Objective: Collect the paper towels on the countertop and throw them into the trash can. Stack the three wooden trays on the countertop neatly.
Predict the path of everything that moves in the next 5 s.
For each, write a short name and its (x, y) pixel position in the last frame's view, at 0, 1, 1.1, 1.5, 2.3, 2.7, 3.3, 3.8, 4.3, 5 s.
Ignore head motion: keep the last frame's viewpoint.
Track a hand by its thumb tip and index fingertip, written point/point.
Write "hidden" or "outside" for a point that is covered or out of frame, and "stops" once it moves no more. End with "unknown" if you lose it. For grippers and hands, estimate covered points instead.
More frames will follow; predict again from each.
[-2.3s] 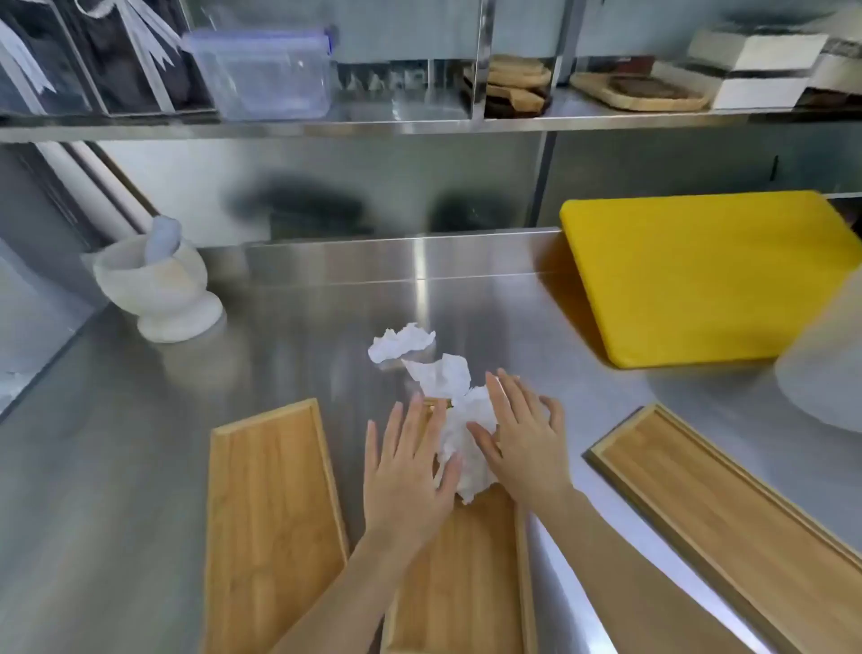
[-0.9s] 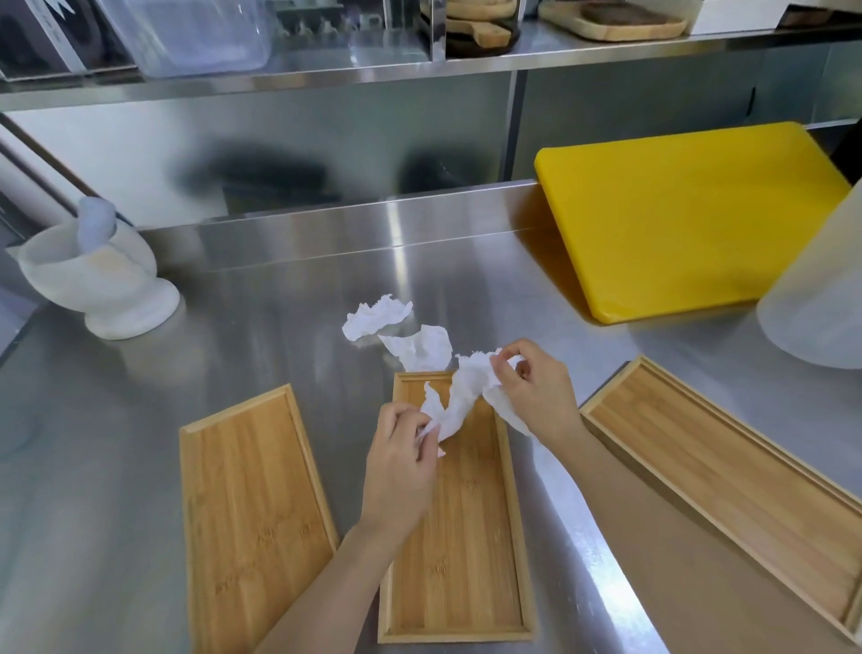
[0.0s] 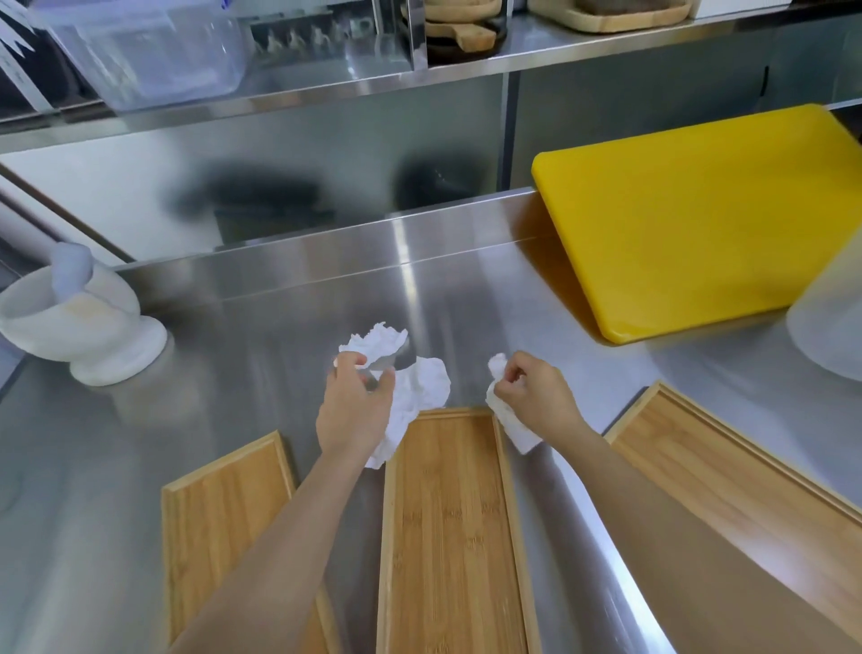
crumpled white paper towel: (376, 345) (376, 345) (358, 353) (382, 346) outside outside hidden outside outside outside
white paper towel scrap: (428, 383) (351, 382) (334, 387) (331, 407) (678, 497) outside outside outside hidden hidden
large white paper towel: (391, 429) (343, 421) (329, 428) (322, 450) (693, 645) outside outside outside outside outside
white paper towel strip: (512, 411) (424, 364) (411, 375) (425, 380) outside outside hidden outside hidden hidden
left hand: (386, 366)/(368, 358) (334, 382)/(326, 394) (316, 389)/(304, 405) (309, 409)/(292, 426) (635, 465)/(611, 507) outside outside outside outside outside
right hand: (498, 380)/(505, 384) (395, 334)/(379, 305) (375, 346)/(351, 308) (379, 349)/(397, 349) outside outside outside outside outside outside

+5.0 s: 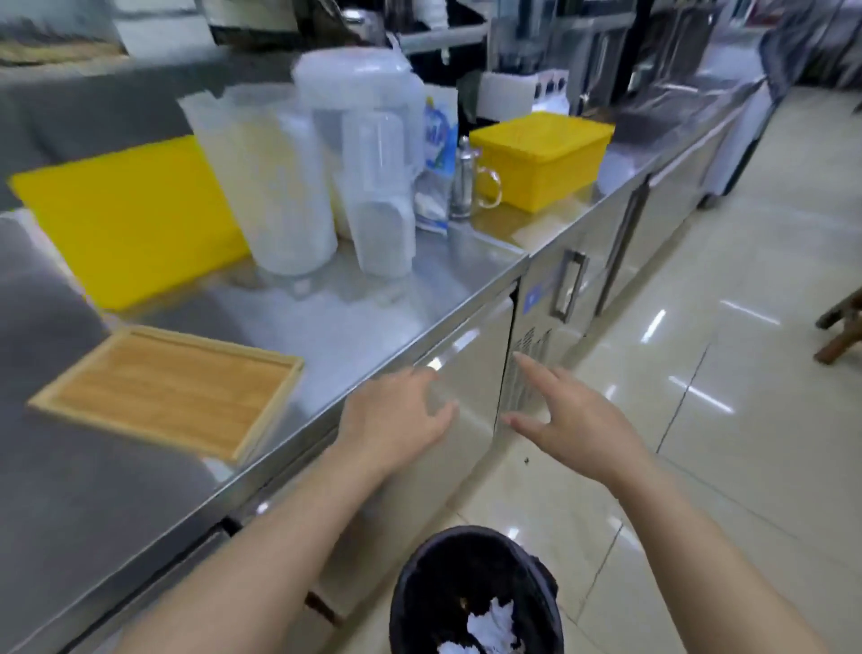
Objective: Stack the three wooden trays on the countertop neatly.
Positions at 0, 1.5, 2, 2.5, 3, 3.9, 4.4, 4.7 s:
rectangular wooden tray: (172, 390) (167, 388) (168, 384) (30, 386) outside outside outside outside
left hand: (456, 392)/(438, 369) (160, 385)/(172, 400) (157, 412)/(161, 425) outside outside outside outside outside
right hand: (502, 408)/(511, 342) (237, 386)/(271, 361) (230, 372)/(256, 378) (111, 370)/(140, 356) outside outside outside outside

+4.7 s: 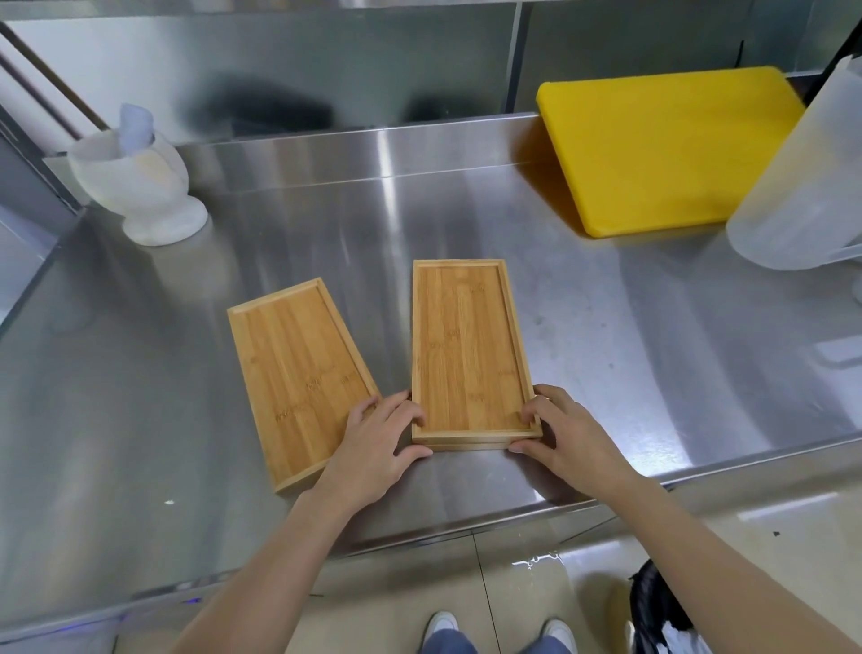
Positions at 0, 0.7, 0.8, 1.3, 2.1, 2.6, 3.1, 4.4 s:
rectangular wooden tray: (302, 379) (302, 379) (302, 379) (305, 376) (295, 400) (365, 296) (476, 328) (470, 338)
left hand: (431, 439)/(423, 421) (430, 436)/(421, 427) (431, 436)/(423, 423) (288, 396)/(245, 387) (244, 430)/(247, 438) (302, 331)/(311, 362) (423, 339)/(422, 373) (438, 437)/(432, 424)
right hand: (512, 445)/(525, 423) (512, 444)/(524, 427) (510, 445)/(522, 423) (312, 398)/(336, 357) (303, 409)/(326, 413) (412, 292)/(418, 326) (531, 326)/(542, 347) (511, 438)/(515, 419)

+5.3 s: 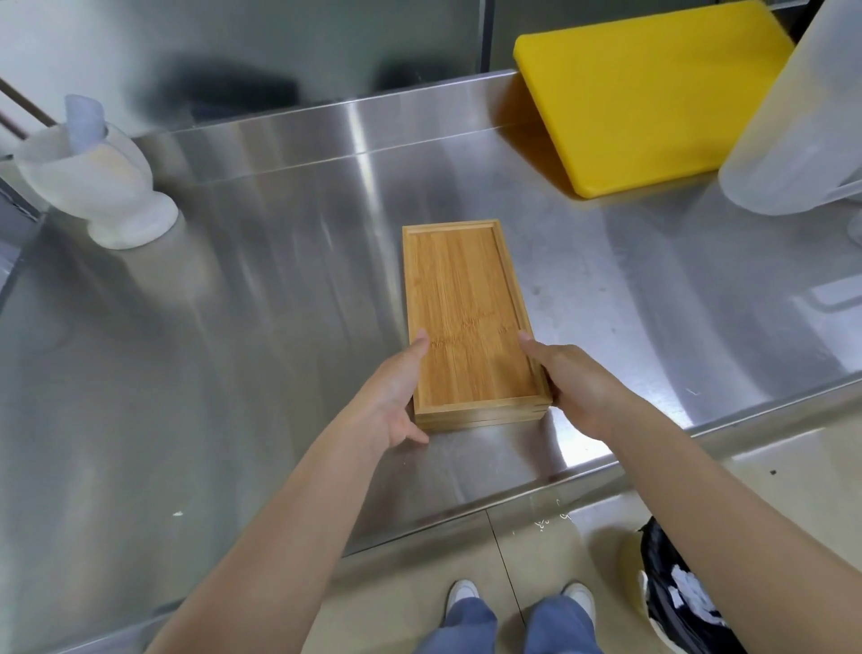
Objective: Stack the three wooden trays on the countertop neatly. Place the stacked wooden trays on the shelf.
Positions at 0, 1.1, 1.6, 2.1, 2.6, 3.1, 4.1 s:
rectangular wooden tray: (481, 415) (485, 425) (458, 353) (398, 156) outside outside outside
rectangular wooden tray: (467, 316) (466, 320) (448, 272) (376, 56) outside outside outside
rectangular wooden tray: (481, 425) (485, 434) (460, 371) (401, 177) outside outside outside
left hand: (427, 329)/(419, 353) (428, 370)/(430, 381) (397, 291)/(411, 312) (321, 72)/(341, 110) outside outside outside
right hand: (513, 333)/(507, 354) (530, 357)/(518, 358) (508, 294)/(490, 312) (450, 81)/(437, 108) outside outside outside

